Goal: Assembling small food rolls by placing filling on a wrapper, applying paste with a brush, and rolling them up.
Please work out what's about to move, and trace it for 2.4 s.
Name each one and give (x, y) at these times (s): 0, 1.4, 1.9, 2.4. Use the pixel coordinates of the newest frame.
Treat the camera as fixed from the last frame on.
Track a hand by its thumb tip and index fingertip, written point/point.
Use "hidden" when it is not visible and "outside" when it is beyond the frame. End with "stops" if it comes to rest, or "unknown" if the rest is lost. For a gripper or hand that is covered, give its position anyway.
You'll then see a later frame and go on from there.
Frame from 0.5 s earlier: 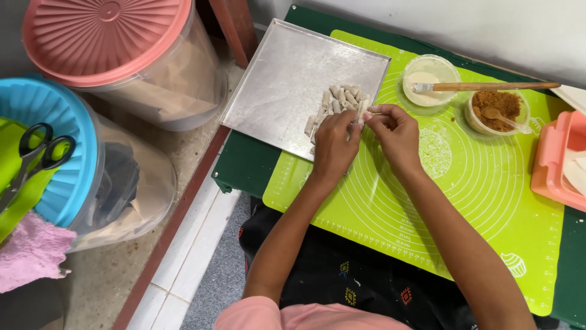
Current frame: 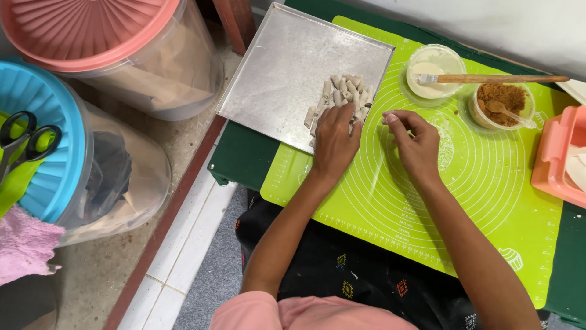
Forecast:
left hand: (357, 122)/(355, 107) (580, 164)/(583, 161) (573, 160)/(579, 158) outside
right hand: (390, 116)/(386, 113) outside outside outside

